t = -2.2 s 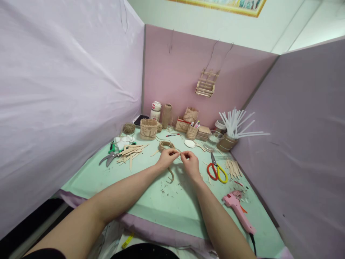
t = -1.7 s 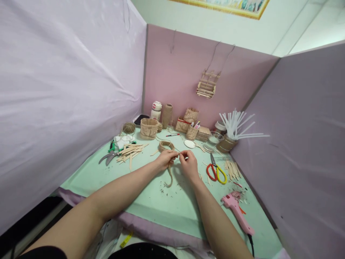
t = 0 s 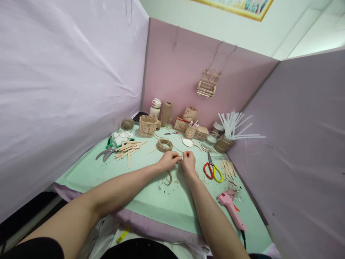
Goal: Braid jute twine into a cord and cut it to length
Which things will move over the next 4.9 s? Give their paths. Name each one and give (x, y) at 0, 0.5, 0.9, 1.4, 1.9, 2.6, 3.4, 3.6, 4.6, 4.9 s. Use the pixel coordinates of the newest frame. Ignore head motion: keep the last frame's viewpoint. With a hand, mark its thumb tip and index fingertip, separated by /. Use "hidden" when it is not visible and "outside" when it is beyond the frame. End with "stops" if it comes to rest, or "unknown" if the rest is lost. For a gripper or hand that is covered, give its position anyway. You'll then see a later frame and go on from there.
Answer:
left hand: (181, 158)/(180, 162) (180, 155)/(181, 160) (180, 151)/(182, 154) (181, 155)/(183, 157) (182, 156)/(183, 159) (177, 152)/(179, 154) (177, 153)/(179, 156) (178, 153)/(179, 158) (179, 152)/(178, 154) (179, 153)/(178, 154)

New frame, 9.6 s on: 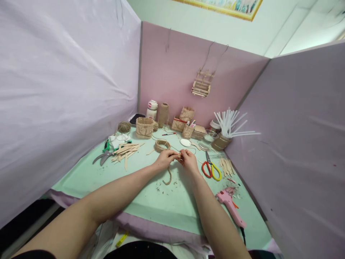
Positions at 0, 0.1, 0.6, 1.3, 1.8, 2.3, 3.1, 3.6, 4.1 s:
left hand: (179, 156)/(180, 158) (178, 156)/(180, 157) (174, 152)/(177, 153) (175, 152)/(177, 154) (175, 152)/(176, 154) (174, 150)/(174, 153) (175, 151)/(175, 152) stops
right hand: (182, 149)/(181, 152) (182, 148)/(180, 152) (177, 154)/(174, 152) (177, 150)/(177, 152) (178, 150)/(178, 152) (182, 149)/(185, 149) (178, 150)/(183, 149) (179, 150)/(183, 150) (182, 150)/(183, 150)

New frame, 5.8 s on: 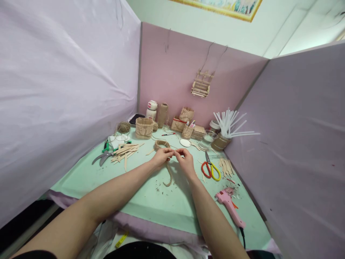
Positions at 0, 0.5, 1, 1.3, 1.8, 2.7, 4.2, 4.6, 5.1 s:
left hand: (177, 152)/(176, 153) (178, 159)/(177, 163) (178, 155)/(179, 157) (177, 151)/(177, 155) (179, 154)/(180, 156) (181, 157)/(182, 159) (176, 153)/(176, 157) (176, 153)/(176, 157) (175, 152)/(175, 153)
right hand: (176, 152)/(176, 152) (180, 152)/(180, 155) (184, 148)/(184, 151) (185, 147)/(182, 153) (178, 149)/(177, 152) (184, 148)/(182, 152) (176, 151)/(176, 154) stops

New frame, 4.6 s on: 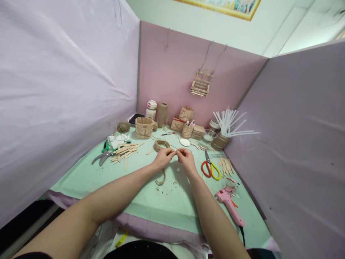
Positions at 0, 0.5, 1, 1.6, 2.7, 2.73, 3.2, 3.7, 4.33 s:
right hand: (176, 150)/(176, 152) (176, 151)/(175, 153) (177, 151)/(176, 152) (176, 152)/(174, 154) (177, 153)/(175, 157) (177, 154)/(175, 157) (177, 152)/(175, 155) (179, 150)/(179, 154) (183, 148)/(182, 151)

